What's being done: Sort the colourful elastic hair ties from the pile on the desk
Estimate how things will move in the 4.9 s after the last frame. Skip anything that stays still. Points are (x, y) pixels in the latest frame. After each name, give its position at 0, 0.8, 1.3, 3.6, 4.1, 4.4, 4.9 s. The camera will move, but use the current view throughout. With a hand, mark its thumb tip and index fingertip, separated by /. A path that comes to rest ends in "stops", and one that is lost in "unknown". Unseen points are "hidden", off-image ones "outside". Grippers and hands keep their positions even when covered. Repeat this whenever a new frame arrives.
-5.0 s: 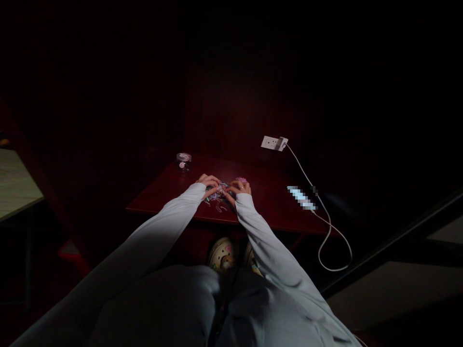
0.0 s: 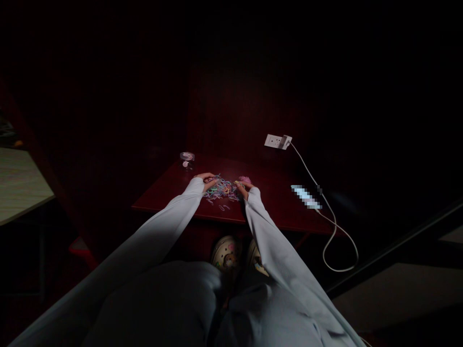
left hand: (218, 181)/(215, 180) (217, 190)/(221, 183) (214, 184)/(219, 182) (229, 189)/(227, 185) (216, 181)/(212, 180) (213, 177)/(214, 174) (223, 199)/(225, 185)
right hand: (234, 181)/(234, 183) (220, 195)/(221, 192) (225, 190)/(223, 187) (245, 179)/(238, 183) (239, 183)/(236, 186) (241, 187)/(238, 186) (231, 193)/(230, 188)

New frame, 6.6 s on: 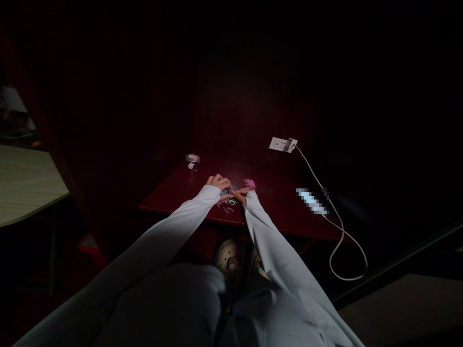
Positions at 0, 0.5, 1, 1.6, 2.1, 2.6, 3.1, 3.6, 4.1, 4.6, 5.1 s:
left hand: (231, 195)/(231, 191) (228, 190)/(228, 190) (227, 189)/(227, 188) (229, 188)/(228, 190) (228, 188)/(229, 188) (229, 188)/(229, 190) (226, 184)/(227, 185) (227, 187)/(227, 188) (228, 188)/(228, 189) stops

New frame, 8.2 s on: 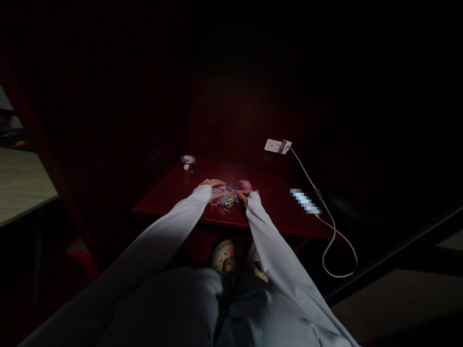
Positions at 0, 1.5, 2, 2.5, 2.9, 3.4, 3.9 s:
left hand: (222, 193)/(225, 185) (216, 181)/(218, 182) (216, 175)/(221, 179) (214, 169)/(222, 177) (217, 172)/(224, 180) (222, 179)/(225, 183) (219, 207)/(224, 186)

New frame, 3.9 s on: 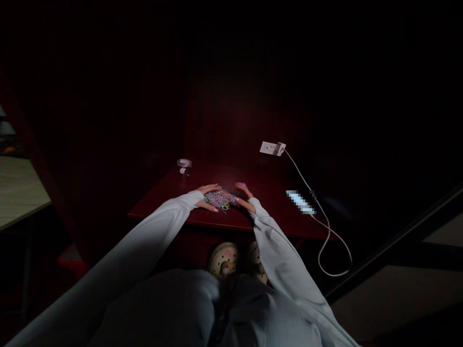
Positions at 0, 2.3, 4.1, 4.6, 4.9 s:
left hand: (215, 209)/(220, 189) (216, 198)/(216, 189) (213, 189)/(212, 190) stops

